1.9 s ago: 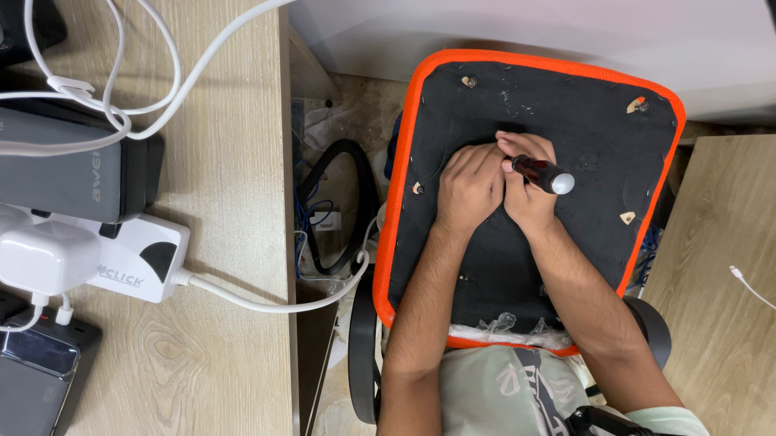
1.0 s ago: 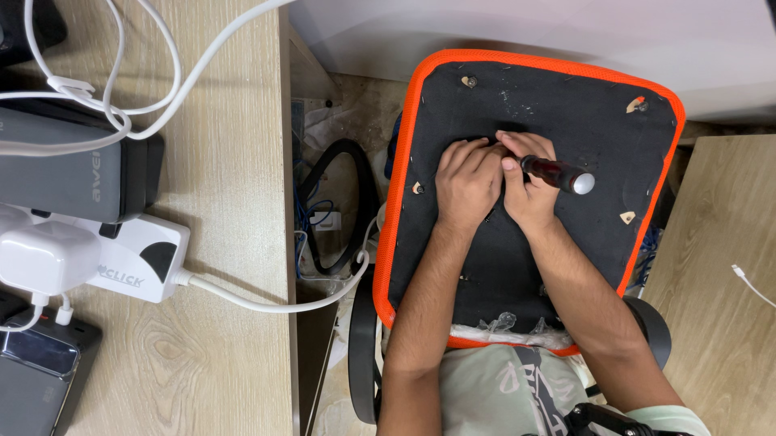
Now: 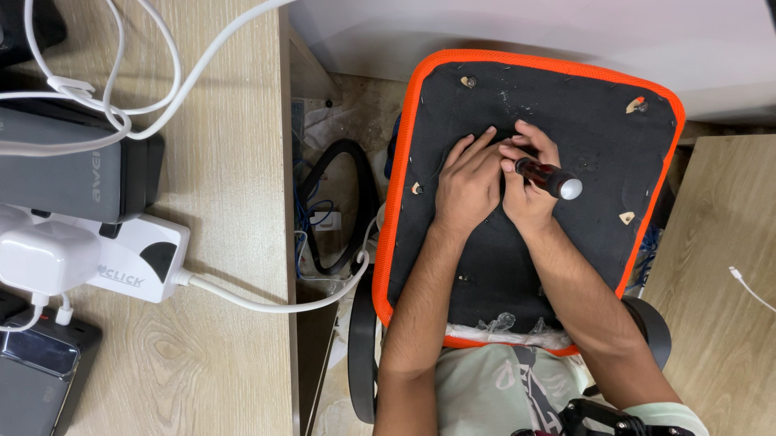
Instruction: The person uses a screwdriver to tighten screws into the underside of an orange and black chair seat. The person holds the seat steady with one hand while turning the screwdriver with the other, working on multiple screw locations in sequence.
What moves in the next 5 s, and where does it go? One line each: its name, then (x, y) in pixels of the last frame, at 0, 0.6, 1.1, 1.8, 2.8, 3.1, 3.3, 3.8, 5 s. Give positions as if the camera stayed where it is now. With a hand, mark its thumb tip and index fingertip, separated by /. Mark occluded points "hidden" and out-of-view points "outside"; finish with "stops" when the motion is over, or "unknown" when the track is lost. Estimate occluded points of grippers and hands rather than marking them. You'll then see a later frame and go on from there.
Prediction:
red and black screwdriver: (540, 174) (521, 173) (536, 182) (538, 175) (551, 172) (561, 168) (572, 167) (603, 153) (528, 135)
right hand: (499, 159)/(500, 147) (495, 158)/(505, 153) (498, 159)/(502, 155) (499, 162)/(509, 152) (505, 160)/(509, 145) (513, 156)/(509, 143) (521, 152)/(517, 143) (554, 149)/(550, 139) (535, 161)/(536, 156)

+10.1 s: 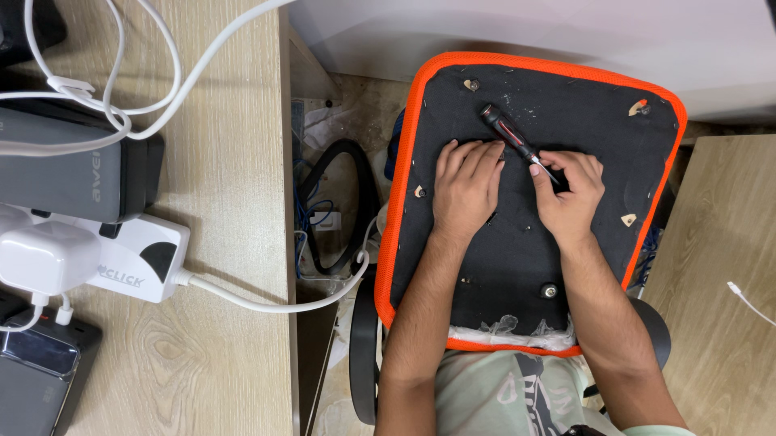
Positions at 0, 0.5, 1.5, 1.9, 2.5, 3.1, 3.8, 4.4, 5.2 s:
red and black screwdriver: (518, 142) (518, 141) (532, 137) (610, 136) (670, 137) (661, 135) (659, 133) (702, 159) (696, 161)
left hand: (502, 163)/(499, 143) (502, 162)/(498, 145) (502, 161)/(498, 146) (504, 162)/(500, 141) (527, 188)/(512, 165) (524, 199)/(517, 202) (567, 184)/(533, 179) (564, 176)/(568, 164) (597, 163)/(596, 153)
right hand: (532, 163)/(539, 157) (531, 164)/(540, 157) (545, 162)/(553, 155) (612, 163)/(609, 147) (661, 168)/(624, 158) (652, 164)/(618, 157) (644, 164)/(615, 156) (670, 168)/(671, 149) (652, 150)/(664, 147)

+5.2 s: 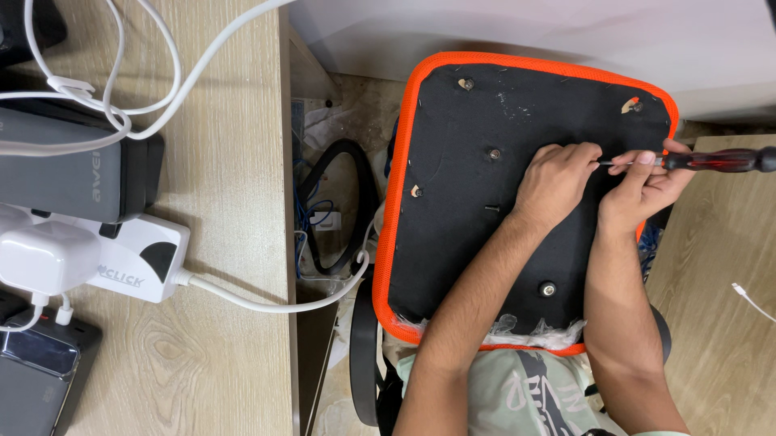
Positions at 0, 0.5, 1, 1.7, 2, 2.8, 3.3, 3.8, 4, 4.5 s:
red and black screwdriver: (694, 161) (694, 156) (703, 176) (678, 180) (655, 179) (657, 181) (656, 164) (660, 154) (662, 170) (668, 162)
right hand: (650, 149)/(661, 147) (650, 147)/(661, 143) (670, 171)/(678, 153) (627, 170)/(656, 150) (615, 159)/(616, 168) (606, 158)/(616, 167) (610, 154)/(610, 157) (612, 156)/(621, 157) (608, 161)/(607, 152) (612, 152)/(604, 149)

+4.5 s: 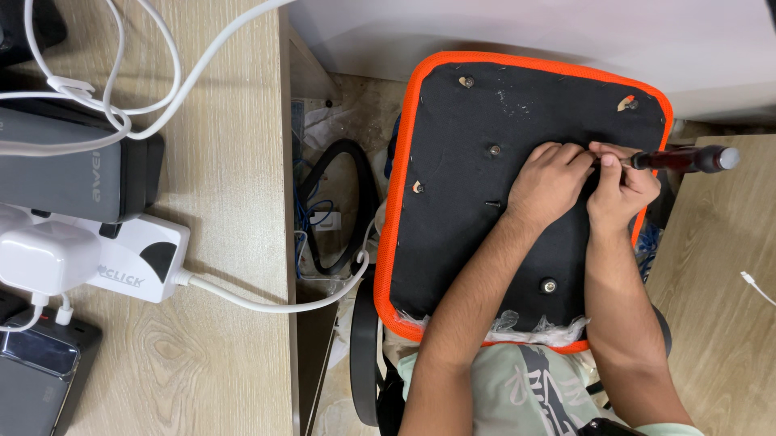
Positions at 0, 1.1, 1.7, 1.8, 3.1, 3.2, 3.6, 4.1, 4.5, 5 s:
red and black screwdriver: (667, 160) (672, 174) (672, 166) (672, 162) (657, 160) (657, 159) (655, 164) (653, 165) (657, 154) (650, 159)

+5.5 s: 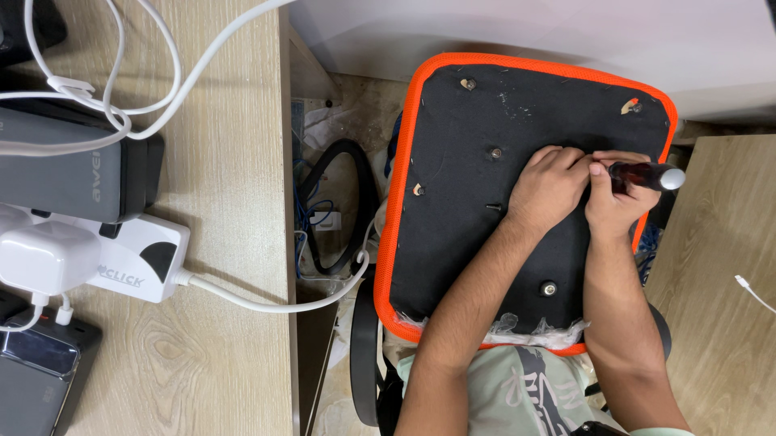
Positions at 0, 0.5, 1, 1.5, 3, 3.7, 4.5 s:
red and black screwdriver: (635, 173) (650, 166) (653, 159) (663, 181) (651, 176) (666, 158) (664, 149)
right hand: (591, 159)/(600, 162) (606, 160)/(608, 157) (612, 161)/(613, 152) (606, 157)/(607, 156) (602, 158)/(601, 162) (609, 160)/(611, 150) (611, 160)/(617, 154)

